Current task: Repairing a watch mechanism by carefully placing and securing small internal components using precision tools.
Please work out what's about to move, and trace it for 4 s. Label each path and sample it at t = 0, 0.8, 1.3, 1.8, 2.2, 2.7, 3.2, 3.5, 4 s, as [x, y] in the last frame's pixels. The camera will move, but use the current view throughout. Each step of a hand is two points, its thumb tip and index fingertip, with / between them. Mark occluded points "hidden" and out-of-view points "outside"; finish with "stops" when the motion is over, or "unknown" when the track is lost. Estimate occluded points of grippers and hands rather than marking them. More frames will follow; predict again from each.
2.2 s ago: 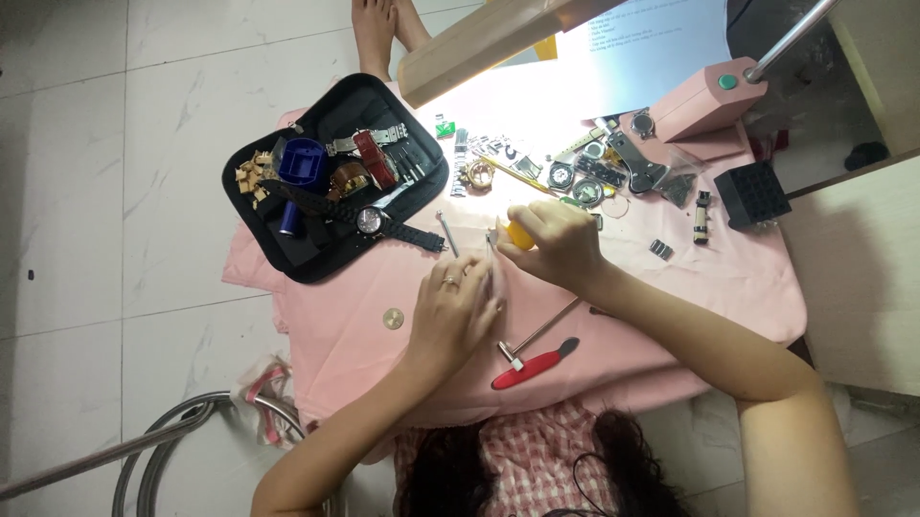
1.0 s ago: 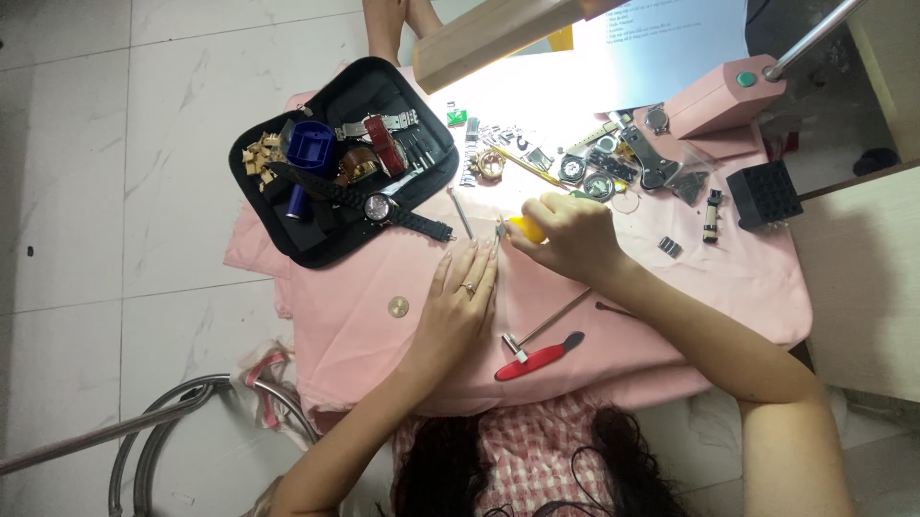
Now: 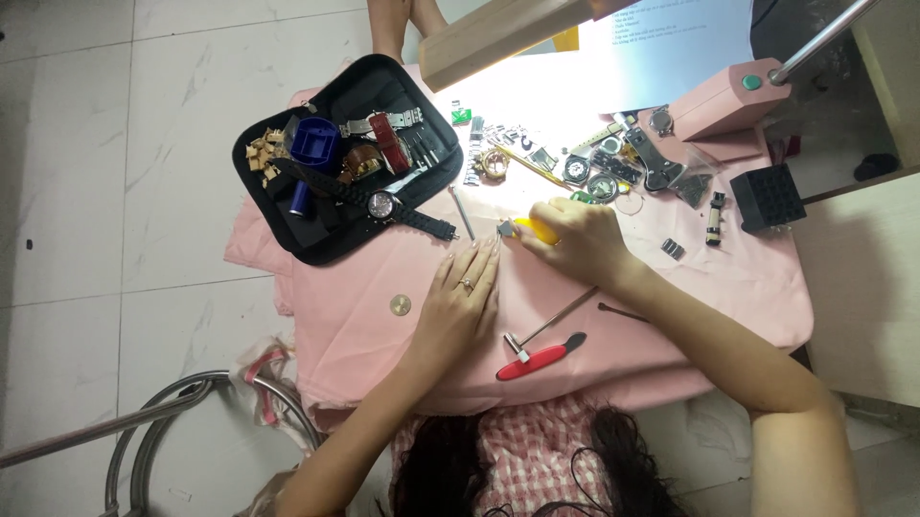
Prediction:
yellow-handled pry tool: [535, 230] [526, 226] [535, 228] [535, 226] [538, 222] [528, 220] [517, 218] [523, 223] [532, 230]
right hand: [518, 235]/[540, 225] [509, 227]/[531, 217] [516, 233]/[530, 212] [510, 224]/[525, 223] [517, 216]/[530, 222] [518, 212]/[529, 219] [472, 222]/[505, 211] [469, 213]/[512, 217] [514, 215]/[537, 229]

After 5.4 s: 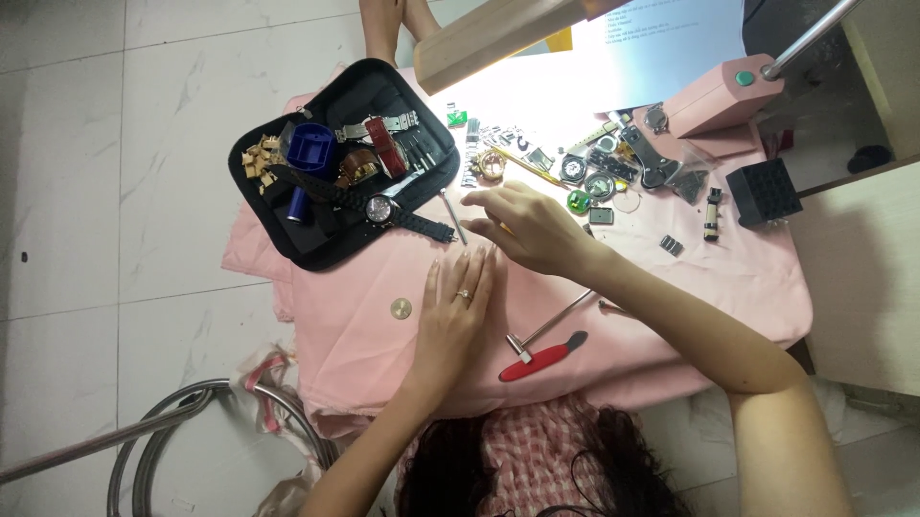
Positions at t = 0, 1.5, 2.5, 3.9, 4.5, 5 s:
yellow-handled pry tool: hidden [538, 266] [563, 252] [558, 257] stops
metal tweezers: hidden hidden [497, 259] [513, 260] stops
left hand: [479, 291]/[494, 258] [524, 301]/[513, 248] [485, 274]/[480, 254] [528, 290]/[515, 243] [546, 313]/[519, 239] [543, 315]/[538, 248]
right hand: [467, 226]/[460, 201] [525, 233]/[518, 212] [569, 264]/[561, 244] [561, 268]/[556, 247] [554, 278]/[546, 256] [550, 283]/[542, 259]

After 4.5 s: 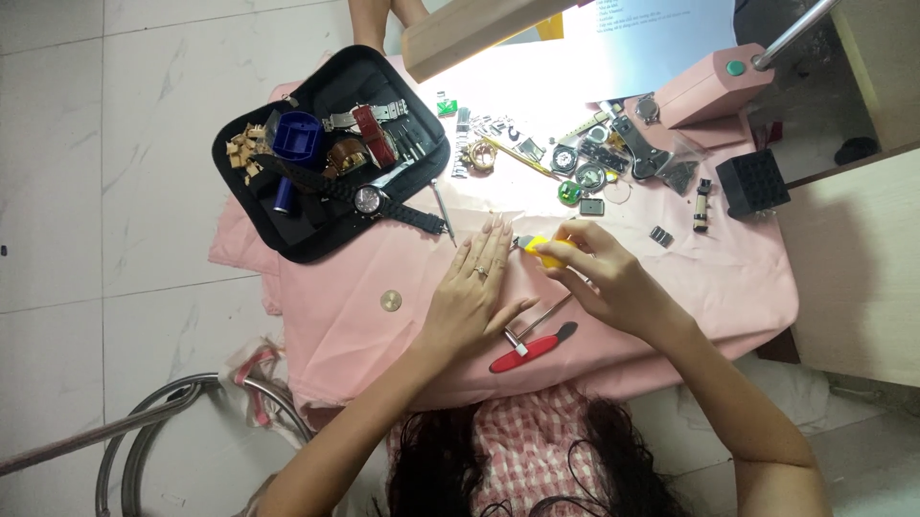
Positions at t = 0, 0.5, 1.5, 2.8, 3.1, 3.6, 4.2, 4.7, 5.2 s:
yellow-handled pry tool: [548, 251] [548, 255] [536, 260] [531, 218] [507, 207] [510, 209] [503, 209] [519, 210] [535, 200]
left hand: [538, 304]/[510, 230] [535, 306]/[530, 239] [535, 317]/[523, 238] [534, 317]/[512, 232] [534, 317]/[519, 234] [535, 313]/[511, 229] [535, 315]/[520, 240] [530, 314]/[519, 239] [491, 272]/[487, 264]
right hand: [546, 269]/[538, 248] [542, 274]/[534, 250] [534, 275]/[531, 254] [521, 223]/[520, 197] [494, 213]/[483, 186] [498, 213]/[484, 183] [495, 207]/[473, 190] [507, 202]/[494, 182] [526, 194]/[520, 170]

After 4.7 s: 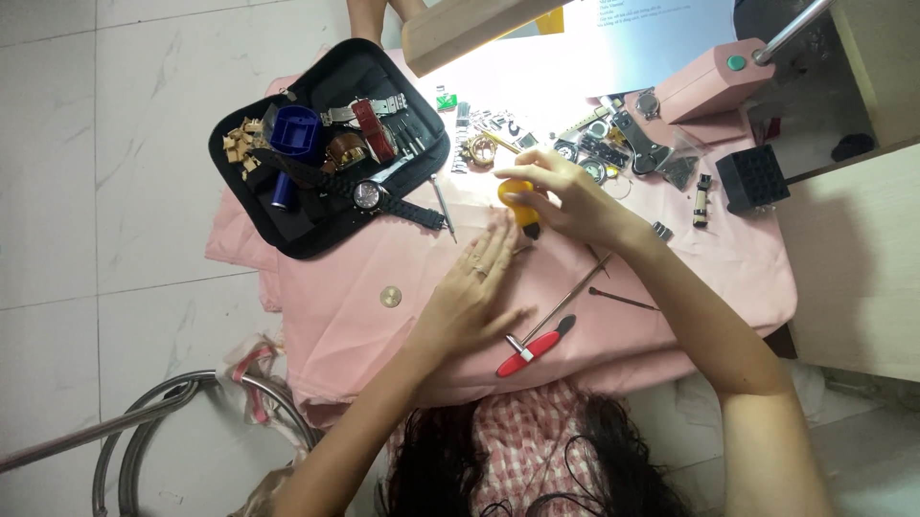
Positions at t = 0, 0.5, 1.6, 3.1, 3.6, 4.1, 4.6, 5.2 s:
yellow-handled pry tool: [520, 205] [536, 195] [529, 187] [552, 169] [550, 172] [545, 178] [546, 183] [498, 198]
red-handled case knife: [535, 348] [554, 358] stops
left hand: [531, 309]/[520, 235] [492, 268]/[488, 259] [510, 230]/[505, 211] [504, 209]/[513, 198] [509, 215]/[513, 210] [509, 219]/[515, 216] [509, 222]/[515, 218] [475, 240]/[479, 234]
right hand: [509, 197]/[496, 177] [528, 189]/[522, 164] [518, 205]/[538, 157] [542, 172]/[544, 141] [541, 176]/[542, 146] [533, 185]/[536, 157] [532, 188]/[532, 159] [486, 209]/[478, 177]

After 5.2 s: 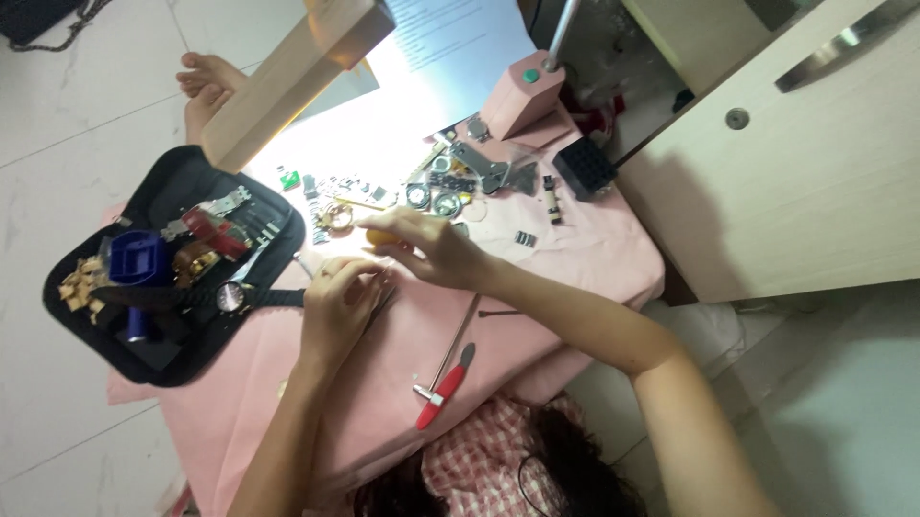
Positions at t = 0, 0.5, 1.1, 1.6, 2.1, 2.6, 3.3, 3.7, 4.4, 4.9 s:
yellow-handled pry tool: [381, 237] [351, 269] [356, 270] [412, 228] [452, 209] [456, 201] [453, 209] [452, 210] [455, 211] [457, 205]
left hand: [382, 276]/[383, 270] [359, 299]/[357, 295] [361, 301]/[358, 297] [407, 268]/[401, 255] [436, 245]/[436, 241] [421, 235]/[416, 229] [432, 254]/[424, 249] [434, 244]/[425, 242] [424, 229]/[426, 222] [427, 241]/[433, 223]
right hand: [373, 249]/[356, 221] [345, 283]/[330, 262] [347, 286]/[333, 264] [399, 242]/[391, 209] [441, 221]/[431, 186] [443, 213]/[433, 181] [441, 223]/[429, 189] [441, 225]/[429, 190] [442, 222]/[434, 188] [450, 215]/[446, 177]

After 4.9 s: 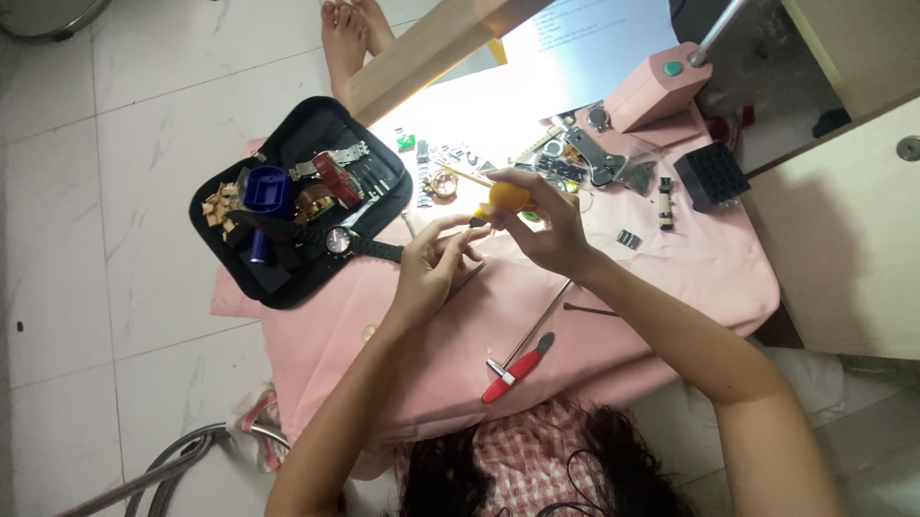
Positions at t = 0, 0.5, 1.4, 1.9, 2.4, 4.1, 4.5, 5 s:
yellow-handled pry tool: [502, 200] [498, 207] [484, 231] [483, 286] stops
left hand: [467, 234]/[475, 216] [459, 229]/[479, 215] [476, 245]/[484, 234] [488, 299]/[489, 291] [487, 311]/[461, 221] [490, 299]/[510, 264] [487, 297]/[508, 261] [477, 288]/[505, 257]
right hand: [494, 210]/[494, 170] [486, 214]/[486, 181] [474, 239]/[464, 215] [479, 291]/[455, 277] [481, 301]/[464, 285] unknown

